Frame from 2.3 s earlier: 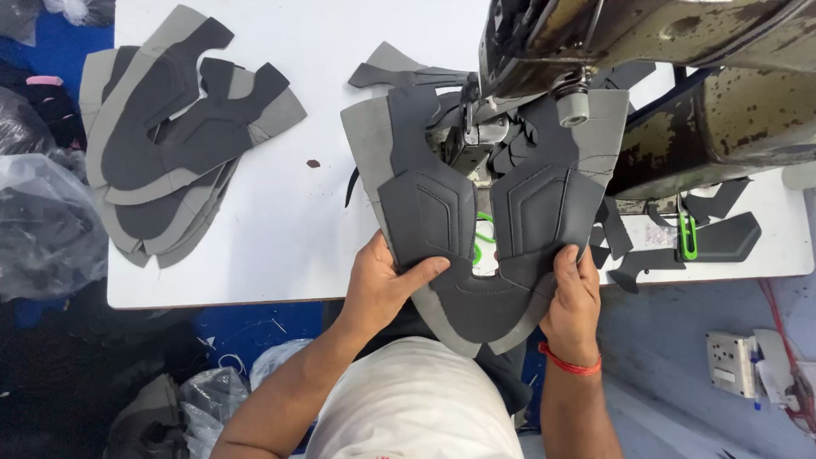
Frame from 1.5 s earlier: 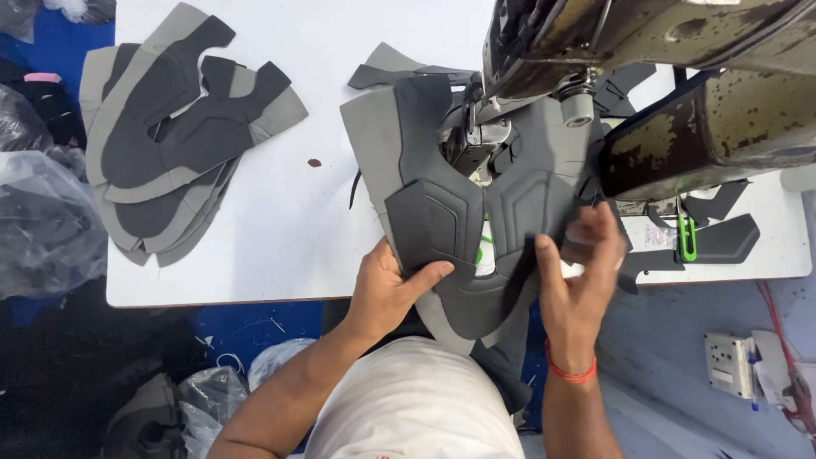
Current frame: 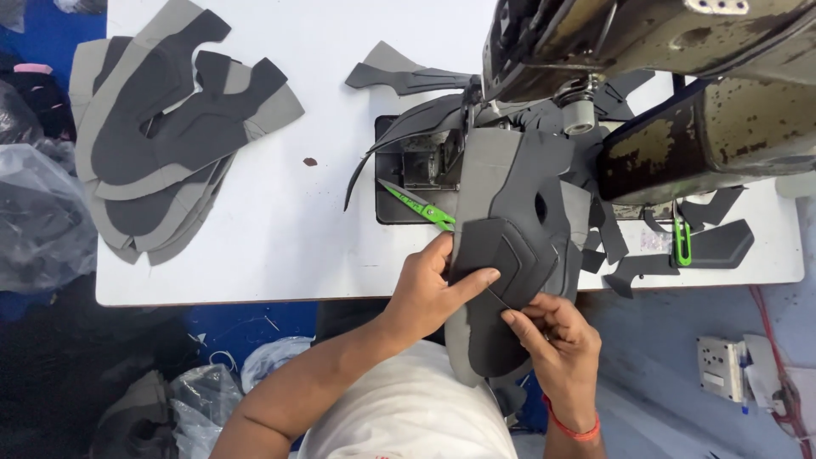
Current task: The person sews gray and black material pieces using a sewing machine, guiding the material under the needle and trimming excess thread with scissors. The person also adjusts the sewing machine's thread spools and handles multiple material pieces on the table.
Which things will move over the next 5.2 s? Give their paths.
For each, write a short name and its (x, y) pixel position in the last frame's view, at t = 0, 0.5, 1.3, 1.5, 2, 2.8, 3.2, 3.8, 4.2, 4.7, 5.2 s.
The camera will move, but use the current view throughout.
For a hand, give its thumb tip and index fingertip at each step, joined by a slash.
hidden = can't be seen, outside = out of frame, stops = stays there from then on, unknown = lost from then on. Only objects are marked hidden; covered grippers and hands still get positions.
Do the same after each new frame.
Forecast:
gray and black shoe upper: (513, 249) (507, 250) (501, 250) (500, 249) (491, 242) (493, 226) (489, 223) (488, 200) (486, 181) (483, 173) (489, 162)
left hand: (492, 275)/(485, 251) (484, 273)/(482, 255) (468, 250)/(446, 262) (464, 247)/(433, 265) (452, 240)/(431, 253) (460, 216)/(434, 226) (455, 213)/(431, 223) (456, 177)/(443, 170) (456, 148)/(441, 138) (456, 136)/(444, 123) (478, 154)/(451, 120)
right hand: (512, 315)/(523, 299) (509, 314)/(518, 298) (503, 312)/(512, 297) (502, 310)/(512, 296) (499, 313)/(517, 277) (501, 295)/(521, 257) (498, 292)/(517, 256) (498, 260)/(518, 221) (499, 231)/(520, 190) (499, 216)/(519, 175) (503, 199)/(523, 158)

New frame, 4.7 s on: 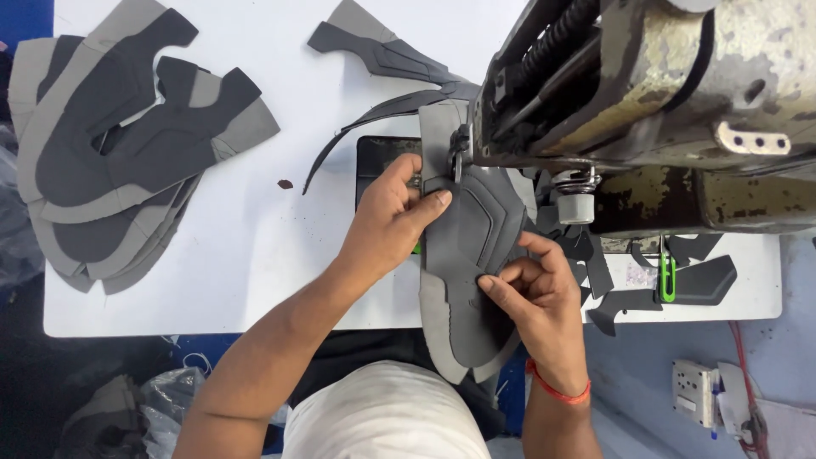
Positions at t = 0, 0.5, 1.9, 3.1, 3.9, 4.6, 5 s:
gray and black shoe upper: (474, 235) (481, 225) (480, 202) (450, 184) (450, 171) (458, 172) (463, 187)
left hand: (445, 196)/(434, 175) (469, 222)/(441, 175) (448, 204)/(427, 150) (447, 200)/(438, 133) (451, 169)/(466, 115) (449, 159)/(462, 101) (441, 158)/(438, 124)
right hand: (489, 281)/(513, 236) (494, 264)/(519, 219) (503, 220)/(525, 181) (466, 205)/(489, 168) (475, 180)/(488, 156) (489, 246)/(464, 242) (510, 244)/(516, 229)

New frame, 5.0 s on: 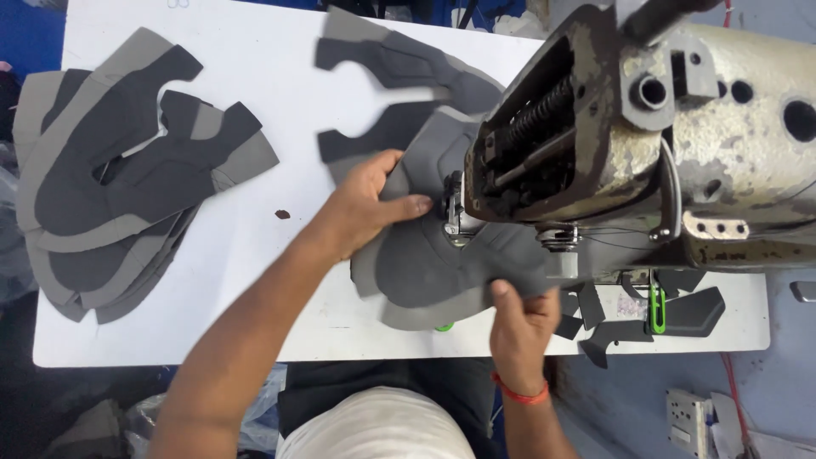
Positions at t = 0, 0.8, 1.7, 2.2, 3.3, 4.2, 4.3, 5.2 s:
gray and black shoe upper: (453, 229) (457, 206) (458, 216) (454, 212) (452, 205) (449, 207) (449, 207) (422, 203)
gray and black shoe upper: (408, 96) (408, 96) (408, 96) (366, 82) (314, 150) (303, 146) (331, 82) (331, 82)
green-handled scissors: (442, 325) (442, 325) (442, 325) (423, 313) (374, 319) (366, 292) (391, 283) (421, 293)
left hand: (430, 204)/(430, 168) (439, 222)/(413, 186) (375, 209)/(382, 190) (388, 155)/(388, 126) (307, 224)/(287, 183) (277, 210)/(248, 171) (243, 187)/(207, 156) (423, 231)/(426, 223)
right hand: (498, 285)/(504, 270) (512, 238)/(526, 211) (477, 296)/(479, 278) (438, 337)/(452, 324) (395, 354)/(412, 342) (391, 324)/(406, 314) (413, 314)/(428, 300) (480, 286)/(504, 249)

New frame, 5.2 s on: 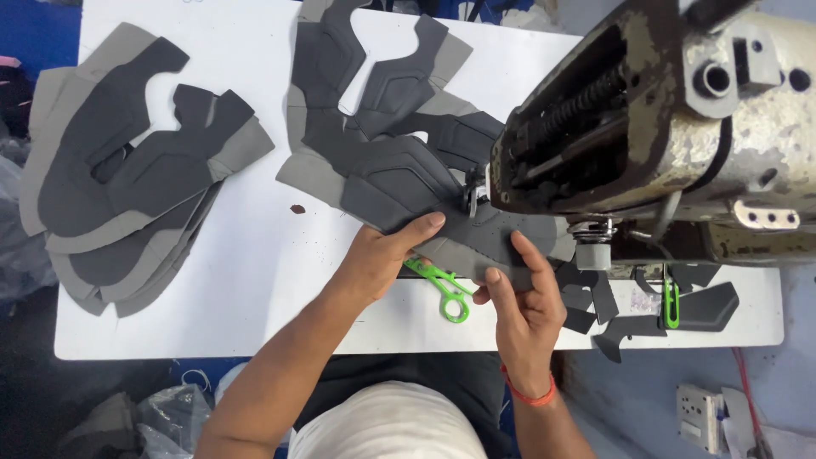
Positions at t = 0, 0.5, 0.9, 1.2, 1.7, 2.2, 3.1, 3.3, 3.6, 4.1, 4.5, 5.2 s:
gray and black shoe upper: (431, 194) (420, 176) (413, 148) (400, 150) (417, 133) (403, 125) (401, 132) (390, 134) (370, 168) (395, 204) (395, 231) (370, 263)
left hand: (435, 220)/(437, 212) (437, 199)/(433, 188) (430, 180)/(439, 197) (426, 191)/(437, 204) (449, 177)/(445, 159) (449, 154)/(450, 147) (453, 162)/(448, 149) (434, 173)/(431, 162) (398, 246)/(410, 226) (406, 140)/(414, 154) (422, 212)/(403, 215) (321, 299)/(323, 274)
right hand: (492, 273)/(515, 237) (509, 226)/(507, 217) (498, 254)/(507, 232) (457, 279)/(450, 274) (422, 299)/(422, 293) (500, 191)/(482, 170) (540, 199)/(536, 195) (519, 245)/(512, 240) (471, 293)/(454, 285) (449, 313)/(429, 309) (430, 316)/(416, 260) (421, 290)/(413, 265)

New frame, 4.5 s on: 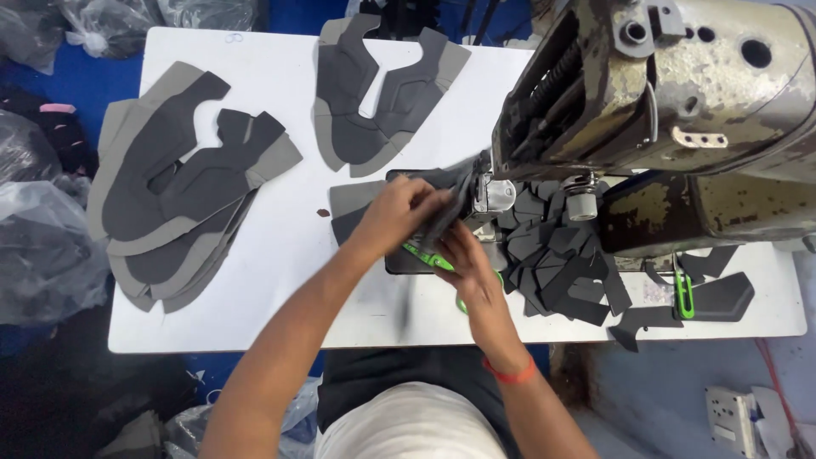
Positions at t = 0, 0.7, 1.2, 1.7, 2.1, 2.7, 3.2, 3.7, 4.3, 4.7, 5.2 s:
gray and black shoe upper: (427, 214) (405, 246) (397, 255) (404, 264) (404, 263) (401, 266) (398, 268) (399, 259) stops
left hand: (449, 199)/(431, 208) (366, 274)/(365, 258) (361, 276)/(357, 270) (358, 276)/(361, 268) (359, 276)/(362, 270) (349, 290)/(349, 264) (340, 293)/(343, 259) (340, 278)/(344, 246) (337, 278)/(344, 249) (339, 286)/(345, 253) (338, 289)/(342, 259)
right hand: (462, 273)/(447, 234) (451, 264)/(443, 247) (450, 276)/(447, 252) (476, 327)/(479, 292) (475, 324)/(479, 288) (474, 314)/(476, 278) (476, 309)/(474, 275) (482, 300)/(474, 266) (482, 298)/(476, 270) stops

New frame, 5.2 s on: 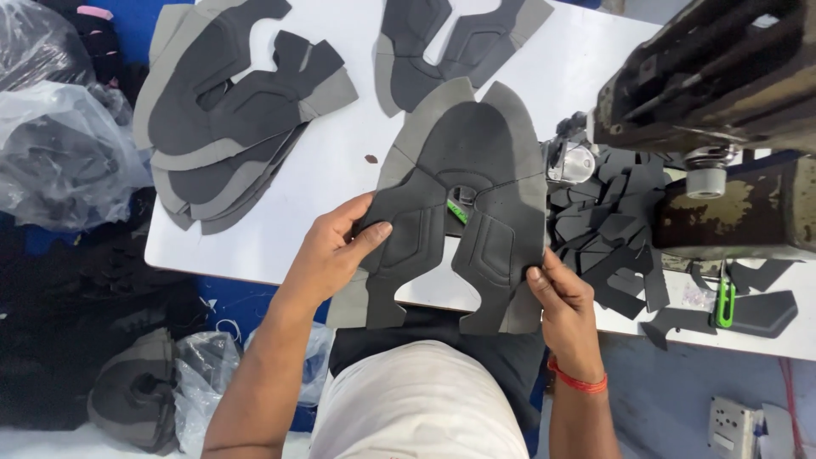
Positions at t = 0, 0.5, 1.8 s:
right hand: (531, 271)/(531, 241) (524, 281)/(528, 246) (500, 288)/(499, 271)

